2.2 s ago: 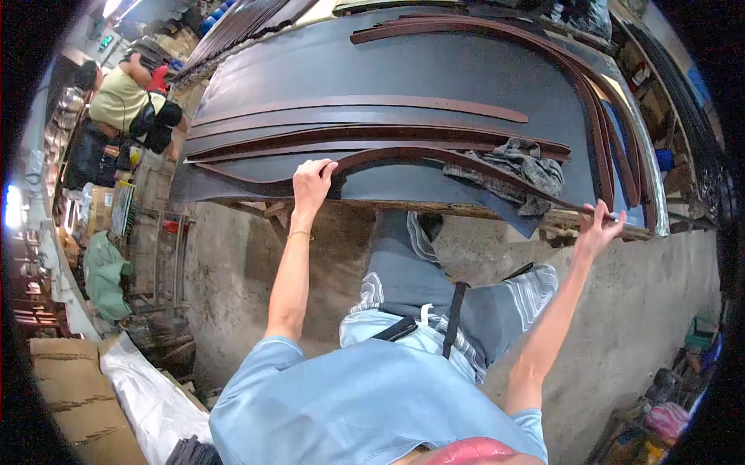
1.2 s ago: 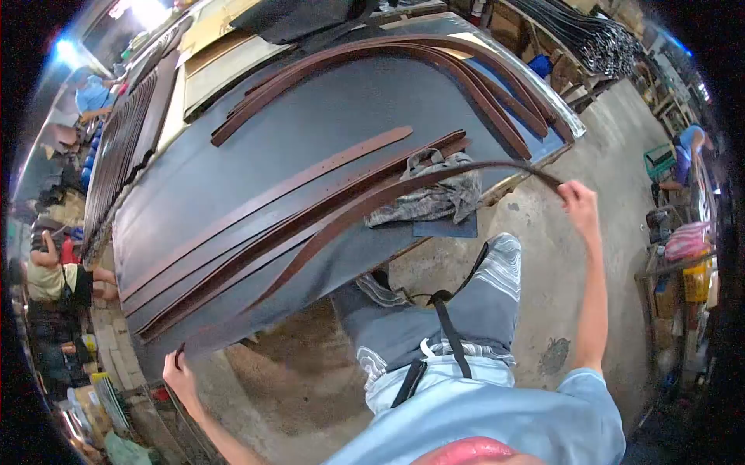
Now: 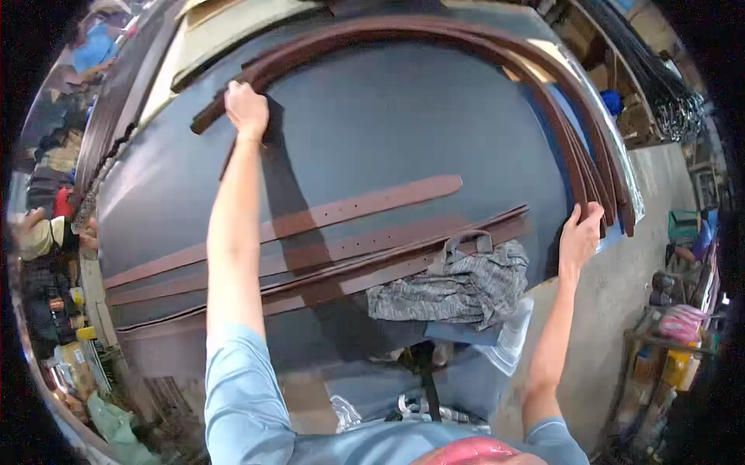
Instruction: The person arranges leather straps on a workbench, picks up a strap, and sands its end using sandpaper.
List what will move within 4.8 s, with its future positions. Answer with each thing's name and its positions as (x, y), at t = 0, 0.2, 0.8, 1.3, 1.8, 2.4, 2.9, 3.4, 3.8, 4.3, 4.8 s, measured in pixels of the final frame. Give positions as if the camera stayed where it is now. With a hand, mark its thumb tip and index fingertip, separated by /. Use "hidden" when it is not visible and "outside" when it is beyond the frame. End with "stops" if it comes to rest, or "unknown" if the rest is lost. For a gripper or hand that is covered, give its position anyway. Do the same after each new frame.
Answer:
curved brown leather strap: (419, 35) (434, 38) (432, 53) (428, 49) (413, 47) (381, 48) (373, 48) (382, 48) (382, 48) (398, 45) (408, 56)
brown leather strap with holes: (285, 226) (285, 226) (222, 246) (217, 253) (215, 254) (220, 252) (219, 252) (220, 252) (218, 255) (218, 261) (254, 254)
left hand: (254, 96)/(253, 93) (229, 85)/(220, 73) (314, 229)/(315, 211) (330, 229)/(316, 225) (329, 228)/(314, 225) (330, 232)/(315, 228) (330, 234)/(315, 230) (331, 235)/(315, 234) (329, 236)/(314, 236) (331, 241)/(314, 239) (335, 253)/(321, 246)
right hand: (582, 203)/(591, 203) (583, 204)/(590, 201) (577, 204)/(585, 200) (578, 209)/(585, 206) (579, 209)/(586, 205) (579, 209)/(586, 205) (580, 206)/(586, 203) (578, 203)/(584, 199) (579, 202)/(585, 198) (581, 206)/(588, 200) (549, 167)/(564, 137)

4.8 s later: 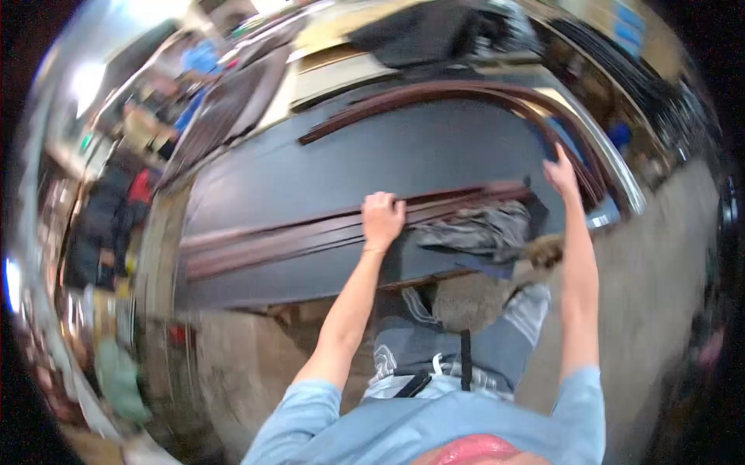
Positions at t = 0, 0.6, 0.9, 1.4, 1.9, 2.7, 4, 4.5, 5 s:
brown leather strap with holes: (343, 212) (322, 215) (320, 216) (320, 215) (319, 217) (319, 217) (318, 218) (316, 216) (339, 213)
right hand: (544, 162)/(555, 143) (504, 160)/(502, 155) (471, 170)/(474, 172) (473, 173)/(476, 175) (474, 174)/(477, 176) (474, 173)/(477, 174) (474, 173)/(476, 174) (473, 173)/(474, 173) (464, 187)/(470, 181)

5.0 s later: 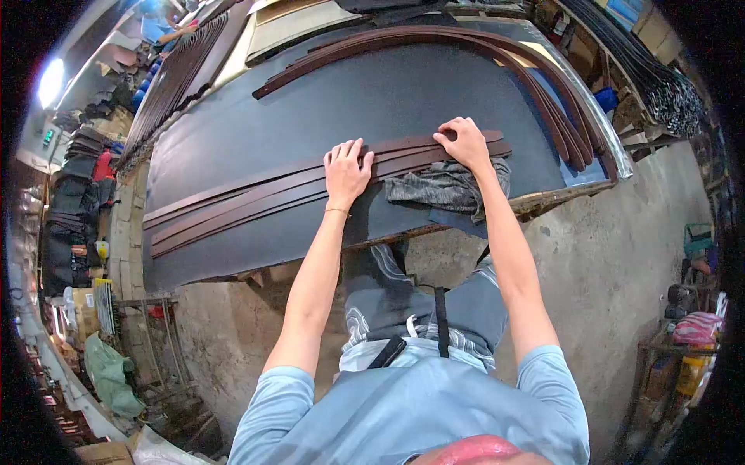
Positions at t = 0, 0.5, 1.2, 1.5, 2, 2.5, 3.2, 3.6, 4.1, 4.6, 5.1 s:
brown leather strap with holes: (297, 169) (297, 166) (299, 172) (297, 168) (300, 162) (306, 169) (284, 159) (270, 156) (274, 156) stops
long brown leather strap: (314, 176) (314, 176) (314, 176) (314, 176) (314, 176) (314, 176) (314, 176) (314, 176) (311, 197) (309, 189) (312, 187)
left hand: (371, 154)/(360, 141) (369, 156)/(357, 143) (362, 148)/(355, 151) (370, 159)/(364, 152) (369, 153)/(365, 148) (452, 151)/(447, 133) (354, 137)/(359, 137) (357, 132)/(357, 131) (326, 140)/(322, 137) (315, 139)/(312, 138) (315, 137)/(313, 136)
right hand: (437, 136)/(443, 130) (434, 142)/(442, 131) (443, 132)/(446, 120) (468, 118)/(473, 103) (501, 149)/(506, 136) (503, 120)/(504, 119) (441, 141)/(444, 109) (437, 143)/(440, 122) (434, 147)/(439, 135) (441, 137)/(443, 128) (447, 136)/(448, 122)

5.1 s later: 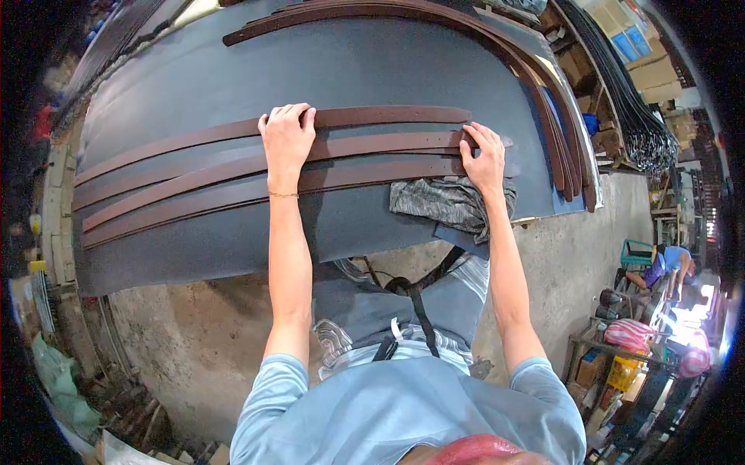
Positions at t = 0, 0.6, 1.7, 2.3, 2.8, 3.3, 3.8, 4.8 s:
brown leather strap with holes: (256, 127) (258, 132) (289, 130) (232, 139) (240, 140) (266, 137) (266, 121) (273, 123)
brown leather strap with holes: (247, 152) (247, 152) (247, 152) (247, 152) (247, 152) (247, 152) (247, 152) (272, 132)
long brown leather strap: (274, 159) (271, 161) (309, 140) (273, 151) (259, 158) (276, 169) (275, 178) (275, 147)
left hand: (312, 109)/(307, 107) (317, 106)/(309, 109) (323, 109)/(310, 119) (345, 134)/(332, 126) (353, 153)/(338, 127) (347, 157)/(343, 121) (340, 160)/(339, 156) (342, 130)/(341, 113)
right hand: (464, 142)/(468, 127) (466, 140)/(471, 135) (473, 146)/(477, 149) (463, 136)/(467, 134) (447, 144)/(446, 128) (426, 146)/(425, 133) (422, 154)/(417, 132) (419, 130)/(417, 120)

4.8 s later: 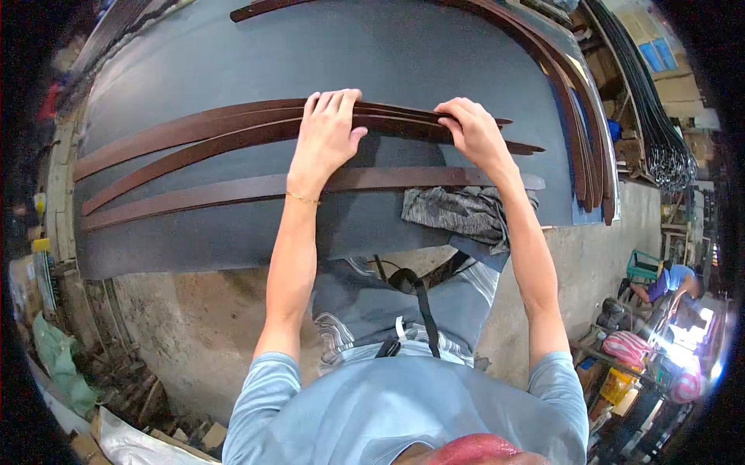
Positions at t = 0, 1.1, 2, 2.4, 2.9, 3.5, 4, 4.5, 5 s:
brown leather strap with holes: (279, 108) (288, 119) (288, 115) (290, 113) (281, 113) (240, 124) (264, 125) (250, 134) (224, 130)
brown leather strap with holes: (279, 117) (285, 123) (288, 120) (289, 118) (281, 118) (241, 129) (265, 129) (252, 139) (225, 133)
long brown leather strap: (285, 129) (293, 130) (299, 130) (295, 126) (288, 127) (252, 136) (271, 133) (255, 142) (229, 135)
stacked brown leather straps: (285, 186) (296, 158) (300, 151) (295, 145) (291, 148) (263, 149) (271, 149) (260, 149) (233, 139)
left hand: (357, 119)/(357, 99) (364, 131)/(357, 107) (363, 121)/(361, 101) (364, 117)/(362, 105) (364, 119)/(359, 105) (247, 157)/(232, 114) (222, 152)/(211, 144) (236, 163)/(214, 141) (165, 179)/(148, 174)
right hand: (442, 124)/(441, 113) (453, 140)/(451, 135) (442, 160)/(444, 128) (444, 139)/(444, 111) (435, 129)/(432, 98) (419, 145)/(426, 105) (395, 156)/(394, 134) (394, 115)/(400, 107) (400, 107)/(415, 94)

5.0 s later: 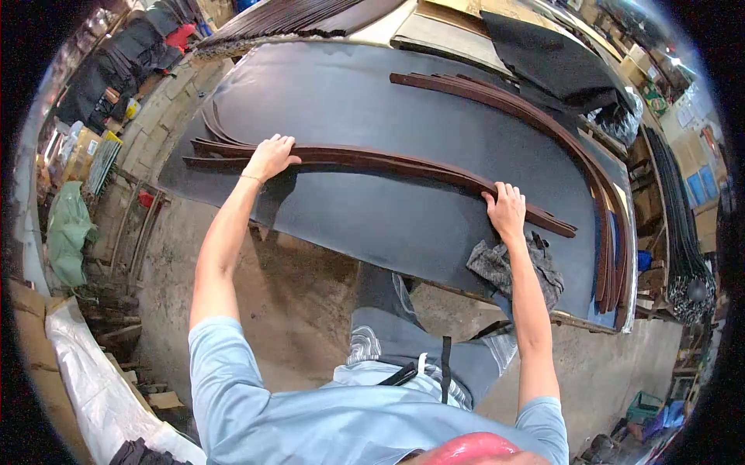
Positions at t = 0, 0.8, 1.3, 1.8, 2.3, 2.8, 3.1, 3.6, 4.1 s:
brown leather strap with holes: (367, 153) (350, 139) (419, 127) (413, 122) stops
brown leather strap with holes: (367, 156) (350, 142) (417, 129) (411, 124) stops
long brown leather strap: (367, 159) (350, 145) (413, 130) (407, 125) stops
stacked brown leather straps: (367, 164) (350, 149) (416, 134) stops
gray cloth rag: (512, 269) (512, 269) (512, 269) (530, 272) (597, 249) (579, 239) stops
dark blue sandpaper sheet: (504, 305) (504, 305) (504, 305) (504, 305) (548, 298) (537, 294) (553, 308) stops
left hand: (299, 161)/(288, 149) (268, 147)/(256, 142) (389, 144)/(386, 124) (529, 255)/(533, 249) (550, 269)/(552, 265) (513, 308)/(526, 279) (519, 317)/(534, 286) (512, 312)/(523, 281) (516, 304)/(521, 276)
right hand: (485, 192)/(497, 186) (494, 195)/(499, 181) (475, 168)/(485, 160) (521, 298)/(539, 281) (611, 274)/(622, 271) (549, 301)/(563, 291) (592, 343)/(607, 329) outside (519, 310)/(542, 285)

